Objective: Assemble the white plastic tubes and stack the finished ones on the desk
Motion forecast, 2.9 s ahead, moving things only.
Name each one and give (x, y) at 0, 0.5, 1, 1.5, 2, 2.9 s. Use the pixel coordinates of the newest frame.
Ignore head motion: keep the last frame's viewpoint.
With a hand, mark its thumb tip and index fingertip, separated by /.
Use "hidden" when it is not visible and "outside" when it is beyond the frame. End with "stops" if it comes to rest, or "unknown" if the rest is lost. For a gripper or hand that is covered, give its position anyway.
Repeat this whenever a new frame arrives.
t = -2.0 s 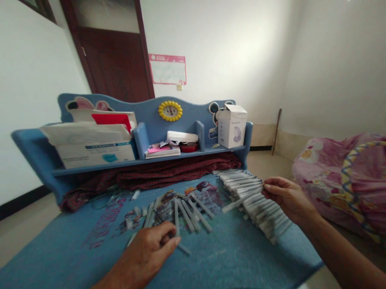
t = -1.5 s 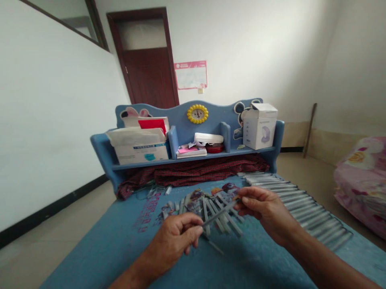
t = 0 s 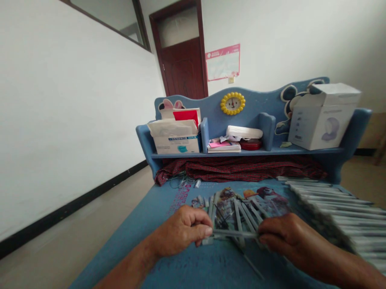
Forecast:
translucent white pen tube: (234, 234) (239, 244) (238, 246) (238, 239) (238, 231) (201, 204)
left hand: (214, 234)/(212, 241) (220, 248)/(215, 254) (221, 244)/(209, 254) (220, 237)/(212, 251) (220, 233)/(214, 244) (191, 213)/(188, 211)
right hand: (262, 240)/(272, 256) (263, 248)/(272, 266) (267, 252)/(274, 270) (267, 241)/(269, 253) (263, 234)/(263, 242) (275, 212)/(280, 223)

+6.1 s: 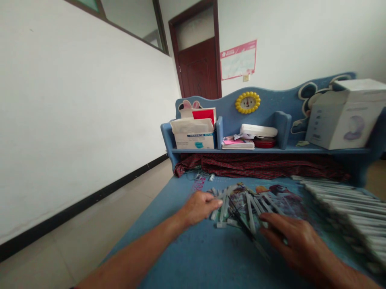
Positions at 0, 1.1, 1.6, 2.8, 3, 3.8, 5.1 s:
translucent white pen tube: (265, 226) (252, 235) hidden hidden hidden hidden hidden
small clear pen cap: hidden (233, 226) (206, 225) hidden hidden hidden hidden
left hand: (222, 202)/(213, 213) (246, 233)/(235, 243) (212, 227)/(201, 242) (236, 200)/(237, 198) (236, 202)/(236, 203) (239, 200)/(237, 200) (257, 210)/(254, 229)
right hand: (264, 229)/(260, 225) (261, 244)/(273, 258) unknown

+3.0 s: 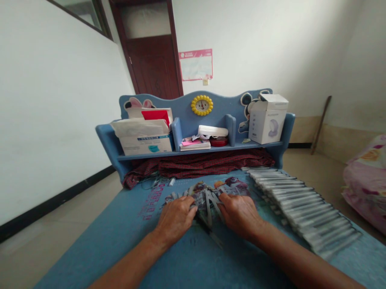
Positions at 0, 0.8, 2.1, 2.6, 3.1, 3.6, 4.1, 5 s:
translucent white pen tube: hidden hidden (210, 229) (196, 227) (205, 223) (205, 216) stops
left hand: (195, 207)/(195, 207) (197, 204)/(196, 204) (208, 210)/(207, 230) (205, 220)/(202, 233) (211, 227)/(201, 243) (205, 225)/(195, 239) (204, 228)/(195, 240) (203, 228)/(195, 241)
right hand: (223, 204)/(223, 206) (256, 198)/(257, 204) (224, 234)/(214, 233) (215, 191)/(218, 198) (217, 195)/(226, 212) (218, 202)/(225, 212) (217, 203)/(223, 212) (216, 205)/(219, 208)

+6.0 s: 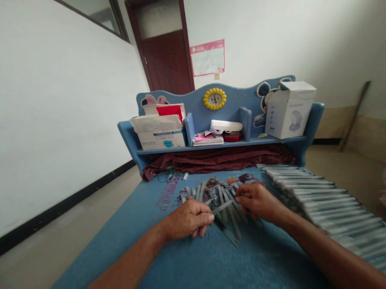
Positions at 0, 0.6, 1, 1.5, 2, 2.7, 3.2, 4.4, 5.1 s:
translucent white pen tube: (218, 210) (217, 211) (201, 205) (195, 203) (206, 200) (202, 196) (195, 184) hidden hidden
left hand: (215, 219)/(207, 231) (216, 220)/(208, 232) (202, 210)/(194, 221) (203, 198)/(202, 205) (213, 197)/(214, 201) (210, 195)/(208, 198) (206, 181)/(200, 194) (210, 183)/(200, 193) (220, 191)/(213, 201)
right hand: (236, 200)/(236, 202) (232, 202)/(236, 210) (251, 177)/(250, 184) (234, 211)/(234, 217) (211, 229)/(216, 233) (219, 215)/(224, 226) (210, 203)/(215, 213) (220, 205)/(226, 204) (379, 237)/(355, 234)

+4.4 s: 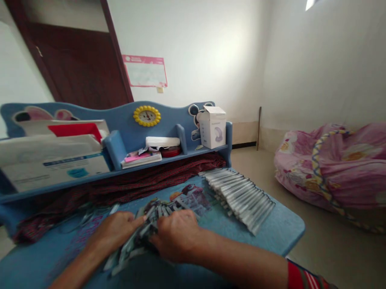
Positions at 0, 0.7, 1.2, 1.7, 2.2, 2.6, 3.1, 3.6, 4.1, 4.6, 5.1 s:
translucent white pen tube: hidden hidden (254, 217) (211, 228) (178, 234) (162, 227) (141, 224) (142, 221) stops
small clear pen cap: hidden hidden hidden (204, 232) (175, 227) (148, 223) (111, 217) stops
left hand: (146, 216)/(133, 234) (156, 221)/(148, 236) (163, 229)/(152, 245) (182, 249)/(174, 266) (167, 243)/(164, 260) (145, 225)/(141, 242) (133, 218)/(133, 219) (135, 215)/(130, 225) (134, 215)/(130, 222) stops
right hand: (152, 239)/(163, 233) (264, 210)/(256, 214) (262, 211)/(258, 217) (225, 228)/(223, 237) (199, 231)/(202, 235) (192, 230)/(195, 237) (172, 235)/(180, 245) (176, 231)/(180, 239) (173, 231)/(177, 240) (171, 233)/(174, 235) (171, 227)/(176, 238)

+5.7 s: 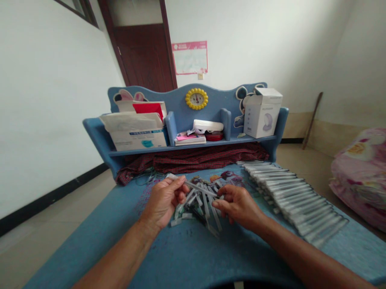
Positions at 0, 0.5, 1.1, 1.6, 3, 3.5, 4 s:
translucent white pen tube: (193, 185) (192, 185) (185, 182) (184, 182) (204, 214) (228, 223) (248, 230)
thin black pen refill: hidden hidden (213, 192) (215, 193) (210, 201) stops
small clear pen cap: (172, 177) (171, 177) (163, 176) (163, 175) hidden hidden (156, 240)
left hand: (187, 179)/(183, 183) (184, 177)/(181, 183) (176, 175)/(173, 181) (178, 174)/(173, 181) (201, 204)/(194, 214) unknown
right hand: (214, 201)/(217, 203) (219, 200)/(220, 203) (218, 200)/(219, 200) (219, 198)/(219, 194) (221, 229)/(229, 243) unknown

